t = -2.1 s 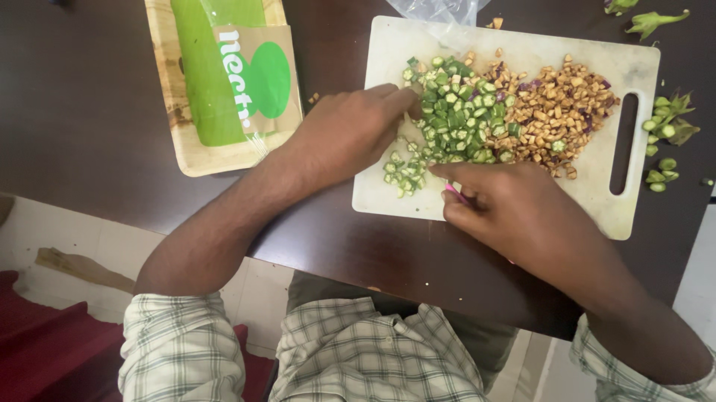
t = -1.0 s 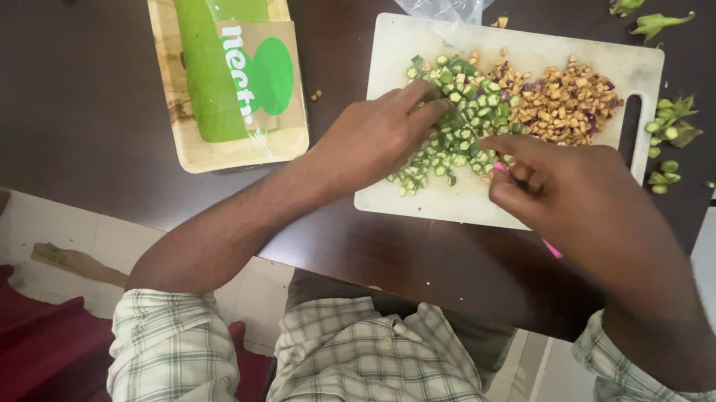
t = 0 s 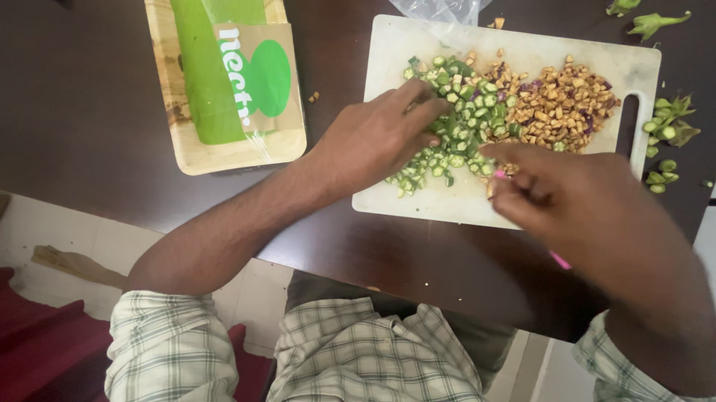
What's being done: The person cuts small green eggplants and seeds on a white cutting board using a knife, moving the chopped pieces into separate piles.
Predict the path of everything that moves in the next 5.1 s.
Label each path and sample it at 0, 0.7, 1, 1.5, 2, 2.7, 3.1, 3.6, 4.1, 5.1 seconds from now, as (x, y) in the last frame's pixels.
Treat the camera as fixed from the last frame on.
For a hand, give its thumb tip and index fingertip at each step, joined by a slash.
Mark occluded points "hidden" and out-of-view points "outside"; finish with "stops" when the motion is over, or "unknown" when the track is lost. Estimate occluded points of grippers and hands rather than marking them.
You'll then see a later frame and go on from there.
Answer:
small knife with pink handle: (501, 176) (497, 180) (499, 180) (483, 183) (444, 167) (439, 166) (433, 157) (426, 158) (438, 169) (456, 185)
left hand: (435, 143)/(443, 104) (428, 138)/(448, 113) (429, 132)/(453, 111) (387, 120)/(387, 112) (393, 126)/(395, 119) (397, 125)/(384, 117) (389, 123)/(385, 118) (373, 127)/(380, 113) (375, 123)/(382, 109) (382, 125)/(393, 116)
right hand: (491, 190)/(486, 148) (486, 195)/(488, 157) (485, 196)/(486, 154) (469, 196)/(468, 163) (436, 177)/(427, 139) (435, 182)/(430, 148) (426, 168)/(422, 132) (419, 170)/(417, 134) (432, 184)/(423, 148) (445, 198)/(438, 161)

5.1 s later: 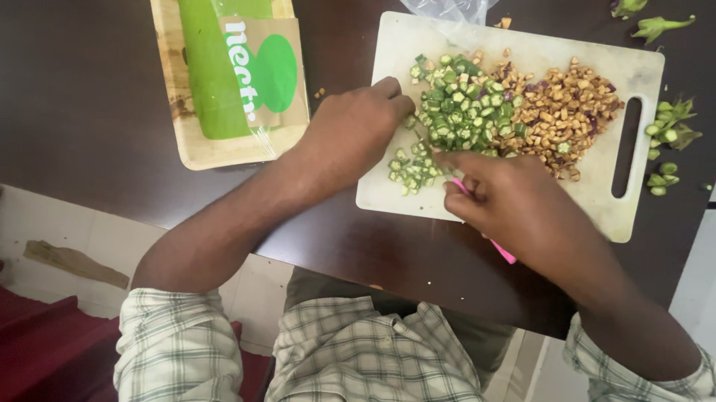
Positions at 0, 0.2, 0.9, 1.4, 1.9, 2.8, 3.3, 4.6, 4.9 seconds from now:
small knife with pink handle: (459, 184) (474, 174) (475, 171) (455, 190) (470, 180) (475, 185) (466, 189) (465, 189) (474, 186)
left hand: (385, 123)/(396, 114) (399, 135)/(409, 107) (395, 122)/(416, 121) (401, 121)/(420, 111) (405, 127)/(429, 114) (414, 123)/(431, 115) (415, 127)/(431, 116) (427, 130)/(438, 114) (429, 131)/(438, 115)
right hand: (447, 197)/(441, 160) (458, 184)/(449, 138) (462, 181)/(454, 138) (444, 197)/(431, 159) (457, 187)/(446, 145) (465, 196)/(457, 162) (450, 202)/(444, 165) (450, 200)/(443, 165) (468, 198)/(459, 164)

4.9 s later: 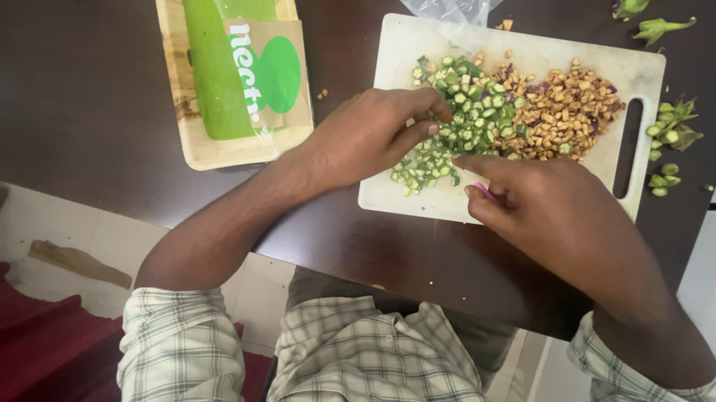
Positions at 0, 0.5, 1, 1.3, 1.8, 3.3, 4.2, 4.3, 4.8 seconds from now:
small knife with pink handle: (479, 186) (466, 193) (505, 167) (516, 155) (506, 159) (444, 170) (452, 166) stops
left hand: (433, 131)/(443, 115) (432, 128)/(441, 112) (423, 128)/(434, 116) (421, 112)/(432, 102) (433, 141)/(437, 123) (400, 105)/(404, 99) (401, 125)/(400, 117) (403, 122)/(398, 114) (395, 124)/(404, 113)
right hand: (472, 198)/(463, 164) (452, 202)/(444, 165) (494, 178)/(493, 138) (499, 162)/(500, 117) (492, 171)/(491, 127) (434, 169)/(426, 131) (439, 166)/(434, 131) stops

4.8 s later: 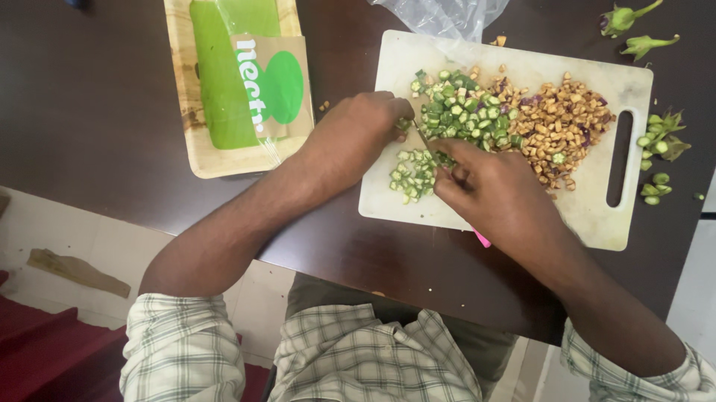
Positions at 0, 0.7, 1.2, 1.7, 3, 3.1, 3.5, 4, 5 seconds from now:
small knife with pink handle: (447, 175) (440, 184) (441, 181) (434, 169) (450, 172) (452, 170) (463, 167) (453, 181) (440, 172)
left hand: (395, 134)/(403, 124) (386, 127)/(397, 123) (387, 125)/(395, 121) (389, 125)/(392, 119) (385, 117)/(402, 98) (379, 121)/(401, 111) (402, 133)/(410, 132) (385, 133)/(388, 125) (397, 131)/(391, 124)
right hand: (437, 177)/(430, 144) (431, 189)/(424, 157) (434, 179)/(427, 146) (419, 171)/(412, 142) (436, 177)/(430, 143) (439, 175)/(433, 140) (451, 172)/(445, 135) (438, 183)/(429, 152) (430, 181)/(424, 151)

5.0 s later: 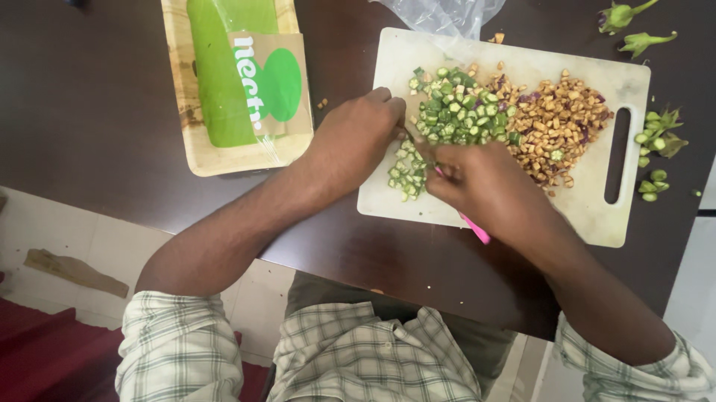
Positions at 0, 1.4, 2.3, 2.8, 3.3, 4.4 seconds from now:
small knife with pink handle: (440, 173) (463, 173) (455, 182) (455, 182) (453, 183) (440, 169)
left hand: (397, 132)/(391, 125) (396, 125)/(406, 125) (405, 124)/(420, 102) (404, 123)/(415, 118) (391, 127)/(399, 117) (389, 124)/(395, 104)
right hand: (430, 182)/(424, 152) (450, 180)/(443, 141) (439, 185)/(430, 148) (441, 187)/(432, 150) (438, 185)/(431, 153) (427, 175)/(420, 141)

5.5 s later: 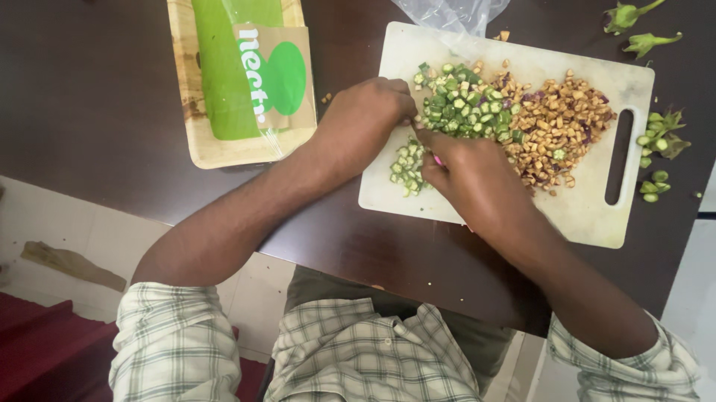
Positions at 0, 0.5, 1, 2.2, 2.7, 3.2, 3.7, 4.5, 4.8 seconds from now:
small knife with pink handle: (439, 162) (471, 174) (482, 168) (481, 170) (458, 181) (444, 169) (441, 167) (485, 183) (487, 181)
green okra slice: hidden hidden hidden (420, 74) (399, 118) (400, 120) (400, 121) hidden hidden
left hand: (399, 119)/(407, 119) (392, 113)/(410, 108) (400, 124)/(417, 124) (404, 103)/(417, 79) (391, 120)/(403, 114) (395, 120)/(389, 116) (392, 120)/(389, 115) (396, 130)/(405, 128) (408, 139)/(413, 117)
right hand: (427, 165)/(421, 139) (456, 177)/(448, 142) (459, 170)/(456, 129) (464, 167)/(457, 132) (447, 182)/(437, 152) (431, 166)/(422, 135) (431, 167)/(423, 136) (466, 177)/(459, 138) (469, 174)/(462, 133)

